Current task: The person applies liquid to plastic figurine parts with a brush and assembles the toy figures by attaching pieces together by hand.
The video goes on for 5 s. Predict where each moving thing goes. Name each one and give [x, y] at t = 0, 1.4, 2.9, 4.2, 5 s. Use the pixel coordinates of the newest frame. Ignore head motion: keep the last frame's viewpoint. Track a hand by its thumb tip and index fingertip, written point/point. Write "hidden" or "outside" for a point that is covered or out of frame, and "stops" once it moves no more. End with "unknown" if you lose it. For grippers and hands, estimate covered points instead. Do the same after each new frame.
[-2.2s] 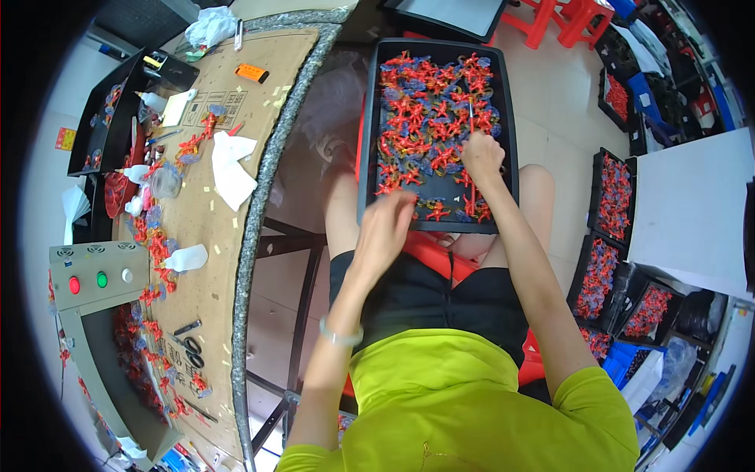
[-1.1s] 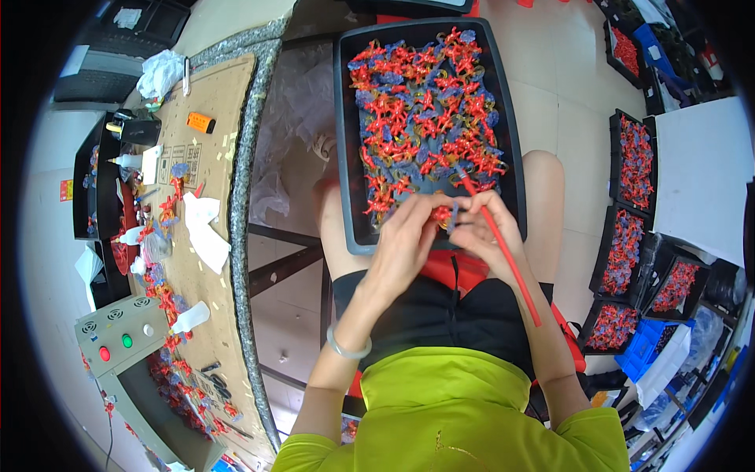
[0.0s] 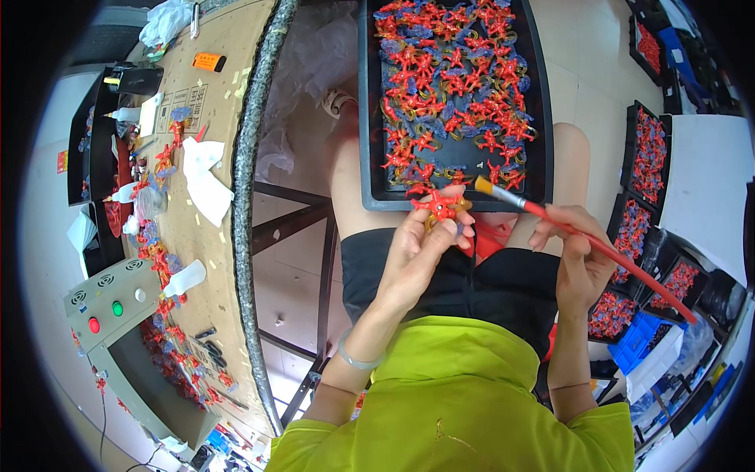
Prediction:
red-handled paintbrush: [584, 238] [537, 242] [602, 281] [612, 272] [590, 250]
red figurine with blue base: [442, 211] [467, 233] [460, 233] [457, 261] [444, 252]
left hand: [452, 219]/[462, 196] [473, 252]/[469, 222] [474, 265]/[443, 205] [463, 297]/[442, 232] [444, 286]/[429, 222]
right hand: [580, 244]/[553, 206] [494, 236]/[510, 232] [541, 266]/[528, 254] [531, 282]/[522, 283] [578, 236]/[561, 222]

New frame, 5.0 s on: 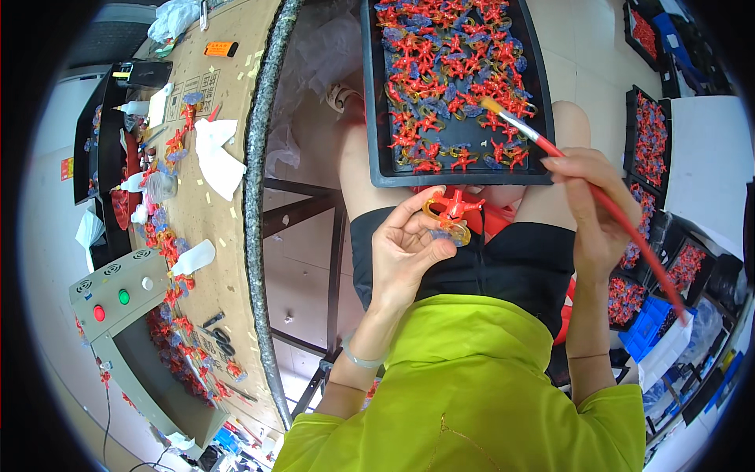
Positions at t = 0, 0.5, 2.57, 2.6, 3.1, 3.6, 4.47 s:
red-handled paintbrush: [593, 191] [514, 161] [550, 207] [551, 203] [552, 206] [576, 209] [592, 229]
red figurine with blue base: [453, 216] [441, 212] [442, 235] [443, 235] [443, 231] [432, 229] [421, 230]
red figurine with blue base: hidden hidden [470, 196] [471, 196] [470, 197] [459, 191] [446, 191]
left hand: [455, 246]/[437, 190] [455, 247]/[420, 184] [465, 219]/[463, 190] [465, 221]/[463, 192] [469, 218]/[471, 193] [457, 212]/[470, 195] [448, 213]/[455, 196]
right hand: [580, 178]/[562, 167] [510, 151]/[514, 135] [498, 182]/[534, 183] [495, 183]/[532, 184] [495, 182]/[533, 185] [543, 221]/[560, 208] [605, 246]/[548, 193]

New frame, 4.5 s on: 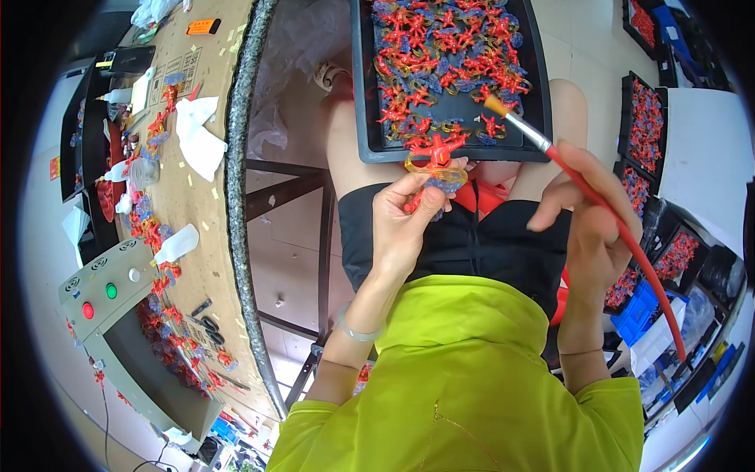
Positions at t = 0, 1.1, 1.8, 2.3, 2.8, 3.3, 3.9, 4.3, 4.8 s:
red-handled paintbrush: [599, 203] [610, 238] [568, 187] [553, 174] [579, 265] [574, 262] [606, 179] [616, 165] [604, 131]
red figurine with blue base: [413, 205] [415, 214] [445, 233] [444, 239] [424, 214] [424, 216] [424, 213] [417, 217] [422, 228]
red figurine with blue base: [439, 164] [448, 177] [464, 190] [474, 199] [450, 177] [452, 178] [455, 183] [457, 188] [460, 190]
left hand: [442, 187]/[448, 170] [449, 202]/[447, 183] [435, 193]/[481, 192] [449, 210]/[478, 188] [466, 203]/[441, 171] [464, 206]/[436, 174] [463, 208]/[440, 179] [460, 212]/[442, 185] [447, 202]/[452, 184]
right hand: [614, 221]/[551, 165] [532, 230]/[518, 199] [484, 166]/[511, 161] [490, 169]/[512, 170] [509, 230]/[513, 200] [494, 244]/[492, 219] [528, 165]/[520, 163] [518, 146]/[510, 147] [510, 163]/[500, 171]

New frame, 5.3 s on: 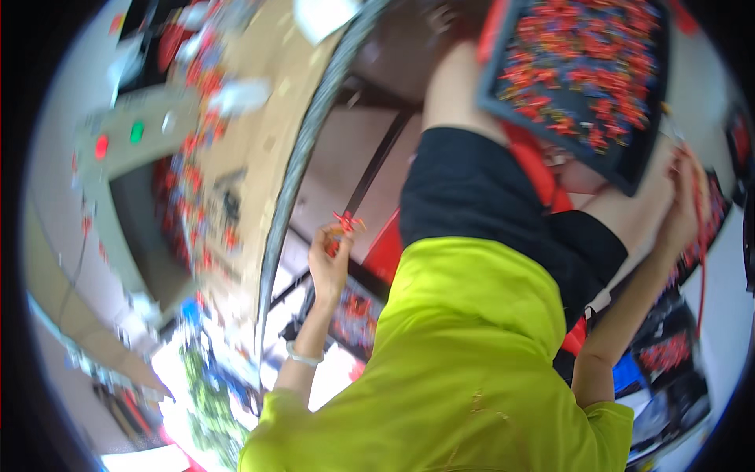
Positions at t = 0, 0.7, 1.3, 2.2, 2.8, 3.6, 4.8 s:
red-handled paintbrush: [698, 212] [701, 173] [600, 114] [651, 294] [665, 317] [656, 247] [684, 235]
red figurine with blue base: hidden hidden hidden [583, 157] [583, 166] [580, 195] [579, 188]
left hand: [349, 236]/[343, 231] [311, 303]/[307, 312] [494, 147]/[480, 102] [578, 172]/[585, 143] [576, 181]/[585, 144] [571, 194]/[571, 151] [573, 223]/[581, 151]
right hand: [688, 162]/[685, 144] [677, 116]/[670, 101] [590, 97]/[603, 91] [611, 232]/[624, 199] [620, 221]/[620, 214] [606, 174]/[632, 194] [683, 191]/[660, 132]

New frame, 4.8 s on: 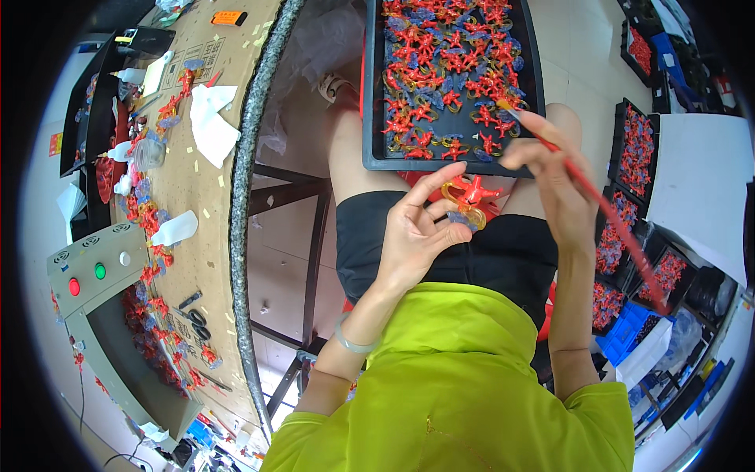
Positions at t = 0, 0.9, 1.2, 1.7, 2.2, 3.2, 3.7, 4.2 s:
red-handled paintbrush: [586, 185] [608, 230] [615, 208] [587, 198] [495, 134] [583, 218] [599, 193] [558, 223]
red figurine with blue base: [470, 202] [466, 207] [459, 204] [457, 208] [401, 217] [417, 241] [426, 250] [441, 266]
red figurine with blue base: hidden hidden hidden hidden hidden [439, 185] [458, 203] [482, 235]
left hand: [474, 234]/[461, 169] [476, 235]/[455, 175] [474, 236]/[448, 171] [461, 236]/[441, 174] [412, 222]/[416, 210] [418, 196]/[450, 172] [426, 208]/[463, 198] [446, 218]/[475, 247]
right hand: [561, 150]/[524, 111] [533, 245]/[508, 223] [548, 213]/[522, 211] [544, 154]/[535, 145] [492, 104]/[494, 103] [551, 208]/[523, 180] [545, 204]/[519, 207] [476, 194]/[508, 183]

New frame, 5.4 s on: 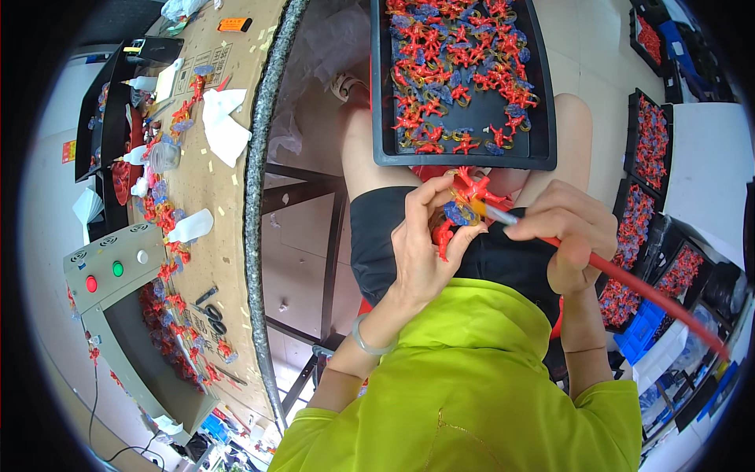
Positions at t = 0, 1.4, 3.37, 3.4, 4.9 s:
red-handled paintbrush: [596, 261] [534, 155] [507, 135] [505, 142] outside
red figurine with blue base: [442, 240] [439, 247] [418, 218] [412, 218] [372, 231]
red figurine with blue base: [468, 197] [461, 196] [447, 188] [440, 188] [387, 194]
left hand: [483, 223]/[445, 178] [434, 199]/[465, 171] [443, 199]/[451, 202] [433, 196]/[444, 203] [384, 206]/[400, 207]
right hand: [532, 263]/[514, 231] [498, 118]/[495, 110] [490, 116]/[496, 117] [486, 120]/[490, 120] outside

